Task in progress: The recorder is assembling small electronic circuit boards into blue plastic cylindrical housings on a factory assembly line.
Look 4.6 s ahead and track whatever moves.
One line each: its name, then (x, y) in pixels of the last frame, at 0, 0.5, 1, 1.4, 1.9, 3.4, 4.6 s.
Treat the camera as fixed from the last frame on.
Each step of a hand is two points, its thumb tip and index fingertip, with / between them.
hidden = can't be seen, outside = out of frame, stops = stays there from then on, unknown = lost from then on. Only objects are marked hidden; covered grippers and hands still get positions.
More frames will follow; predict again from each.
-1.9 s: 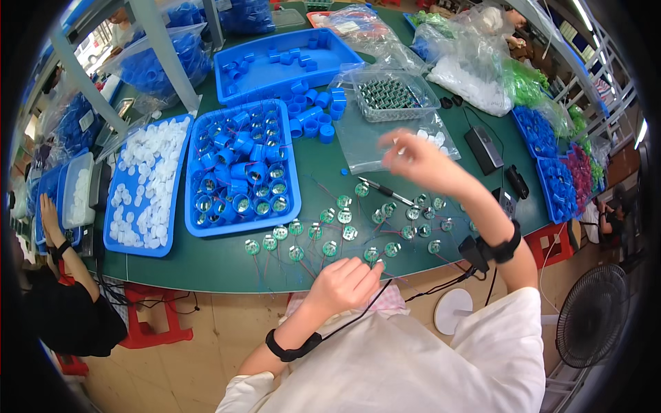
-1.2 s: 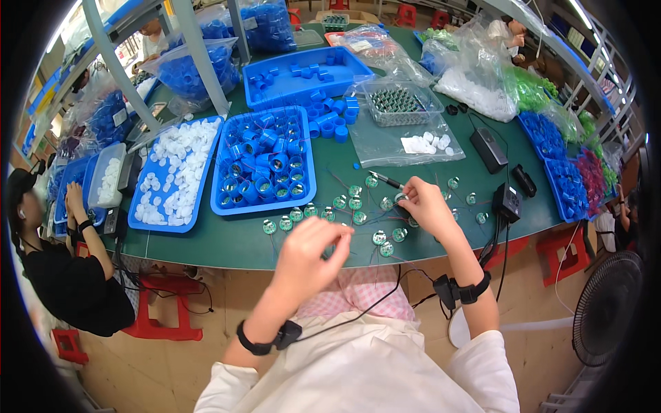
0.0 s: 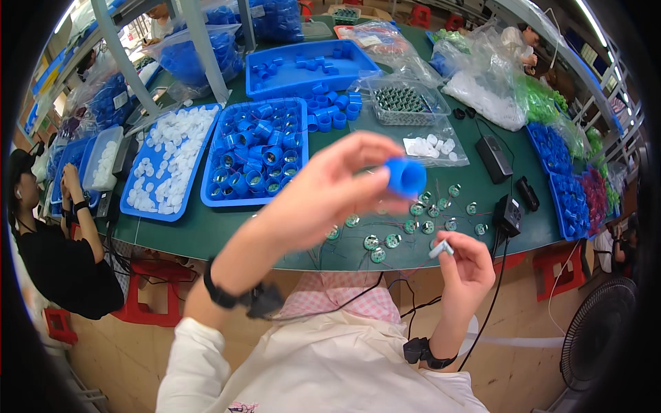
blue cylindrical housing: (406, 178) (360, 292) (364, 293) (351, 293) (356, 317) (348, 279) hidden
round wired circuit board: (440, 249) (390, 305) (378, 310) hidden hidden hidden hidden
left hand: (393, 176)/(400, 155) (349, 307)/(371, 265) (358, 311)/(376, 271) (363, 317)/(362, 266) (374, 315)/(371, 291) (354, 284)/(352, 261) (339, 109)/(338, 99)
right hand: (440, 251)/(452, 234) (385, 315)/(396, 307) (384, 314)/(384, 305) (375, 312)/(374, 285) (371, 304)/(347, 298) (378, 287)/(348, 268) (392, 210)/(387, 201)

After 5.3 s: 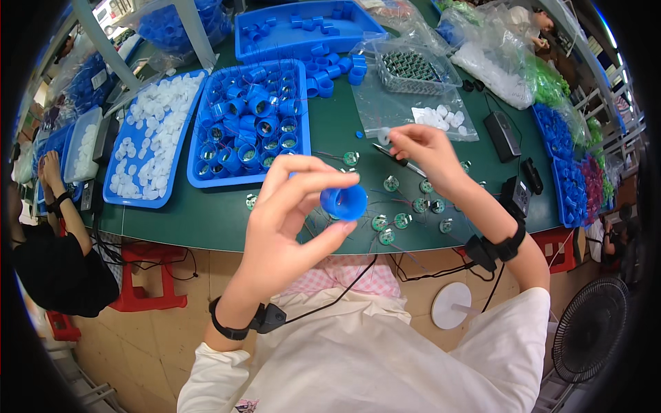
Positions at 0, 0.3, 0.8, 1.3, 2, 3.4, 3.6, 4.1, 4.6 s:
blue cylindrical housing: (343, 200) (352, 234) (360, 245) (362, 269) (395, 318) (376, 324) (377, 321) (369, 323) (369, 329)
round wired circuit board: (384, 136) (387, 204) (383, 243) hidden hidden hidden hidden hidden hidden
left hand: (348, 225)/(353, 180) (360, 259)/(341, 203) (369, 263)/(368, 219) (379, 283)/(371, 246) (396, 318)/(415, 296) (393, 325)/(409, 304) (404, 321)/(393, 300) (399, 313)/(389, 297) (401, 332)/(391, 299)
right hand: (391, 141)/(387, 138) (399, 224)/(402, 194) (386, 267)/(394, 235) (382, 274)/(371, 257) (384, 300)/(372, 296) (378, 317)/(346, 299) (401, 329)/(360, 292) (389, 324)/(360, 312) (370, 300)/(343, 311)

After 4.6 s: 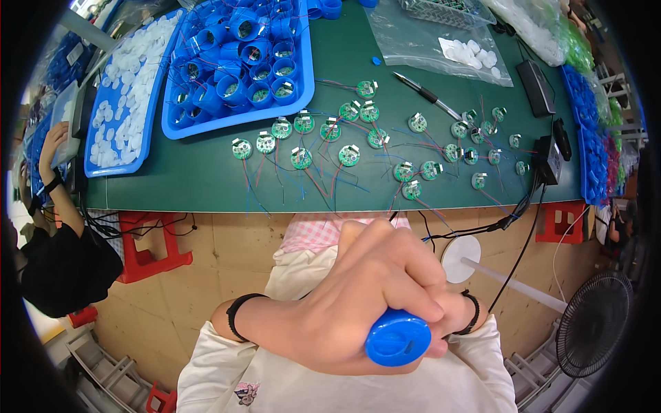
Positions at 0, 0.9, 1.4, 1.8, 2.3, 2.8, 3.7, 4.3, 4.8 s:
blue cylindrical housing: (398, 338) (414, 335) (409, 334) (402, 334) (394, 310) (399, 335) (394, 329) (387, 319) (381, 330)
left hand: (435, 337)/(437, 310) (433, 319)/(436, 311) (427, 302)/(430, 298) (420, 293)/(419, 293) (431, 283)/(412, 272) (443, 343)/(441, 318) (419, 290)/(413, 283) (417, 276)/(397, 274) (428, 328)/(406, 292)
right hand: (398, 292)/(362, 309) (403, 302)/(368, 289) (422, 335)/(377, 301) (416, 343)/(369, 294) (415, 317)/(356, 273) (405, 289)/(360, 290) (410, 334)/(358, 293) (413, 325)/(352, 298) (385, 284)/(348, 299)

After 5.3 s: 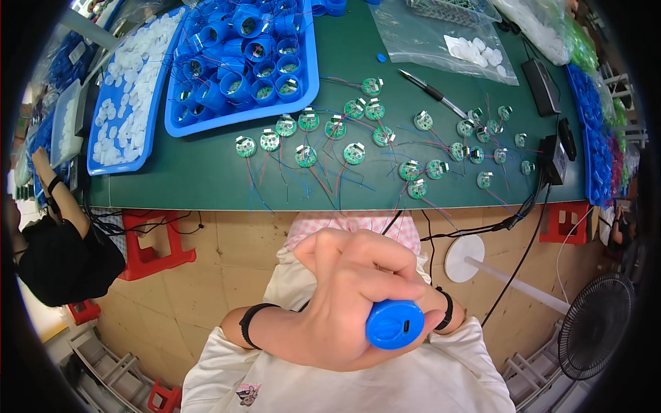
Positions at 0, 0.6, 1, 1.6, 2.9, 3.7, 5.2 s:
blue cylindrical housing: (395, 324) (214, 19) hidden hidden hidden hidden hidden
blue cylindrical housing: hidden hidden hidden outside (351, 248) (368, 295) (373, 308)
round wired circuit board: (372, 86) (372, 86) (372, 86) (372, 86) (392, 234) hidden hidden
left hand: (431, 308)/(420, 281) (235, 21)/(223, 9) outside outside (370, 282)/(345, 219) (395, 294)/(373, 254) (389, 279)/(372, 271)
right hand: (361, 282)/(336, 284) (438, 254)/(430, 251) (439, 247)/(430, 245) (431, 227)/(420, 220) (406, 257)/(415, 227) (398, 279)/(384, 263) (404, 334)/(346, 271)

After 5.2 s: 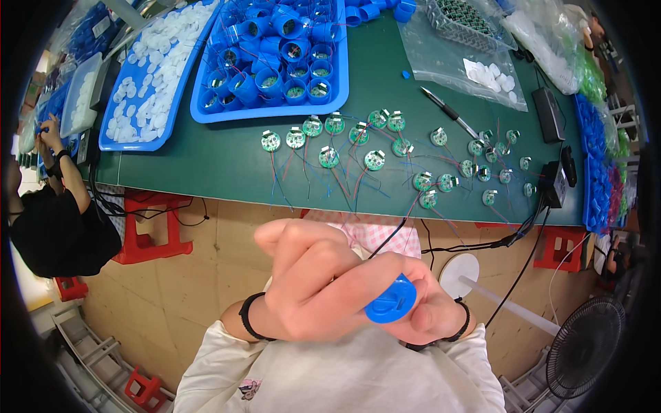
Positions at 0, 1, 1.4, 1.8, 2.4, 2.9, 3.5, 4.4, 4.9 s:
blue cylindrical housing: (390, 299) (391, 299) (381, 288) (279, 43) hidden hidden hidden hidden hidden
blue cylindrical housing: hidden hidden hidden hidden hidden outside (376, 175) (392, 191) (411, 261)
round wired circuit board: (396, 122) (396, 122) (396, 122) (396, 122) (396, 122) (396, 122) (405, 105) (429, 197) hidden
left hand: (404, 274)/(395, 261) (409, 277)/(392, 254) (394, 264)/(380, 239) (293, 58)/(291, 29) (371, 22)/(357, 5) outside (337, 180)/(370, 133) (399, 224)/(378, 155) (425, 266)/(430, 226)
right hand: (417, 325)/(366, 264) (404, 314)/(368, 273) (403, 296)/(364, 264) (484, 233)/(469, 196) (486, 243)/(474, 231) (437, 144)/(432, 130) (403, 112)/(413, 96) (433, 211)/(429, 171) (436, 248)/(416, 230)

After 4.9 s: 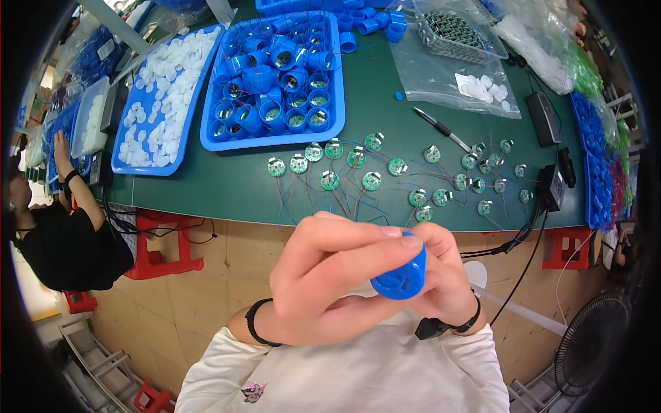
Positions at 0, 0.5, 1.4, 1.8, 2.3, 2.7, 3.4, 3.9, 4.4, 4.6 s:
blue cylindrical housing: (399, 271) (400, 283) (361, 225) hidden hidden hidden hidden hidden hidden hidden
blue cylindrical housing: (395, 33) (395, 33) (395, 33) (395, 33) (395, 31) (342, 150) (324, 212) (357, 215) (379, 247) (391, 265)
round wired circuit board: (374, 141) (374, 141) (374, 141) (374, 141) (374, 141) (383, 122) (400, 85) (392, 217) hidden hidden
left hand: (414, 274)/(408, 241) (420, 284)/(405, 257) (375, 234)/(359, 203) (271, 40)/outside (385, 190)/(383, 170) (347, 169)/(327, 130) (338, 232)/(317, 186) (374, 242)/(342, 193) (404, 265)/(390, 233) (403, 290)/(411, 244)
right hand: (422, 258)/(403, 244) (423, 268)/(391, 261) (401, 242)/(367, 213) (440, 149)/(421, 131) (392, 42)/(399, 35) (360, 165)/(356, 143) (411, 102)/(408, 89) (397, 232)/(397, 208) (409, 234)/(386, 236) (406, 254)/(387, 258)

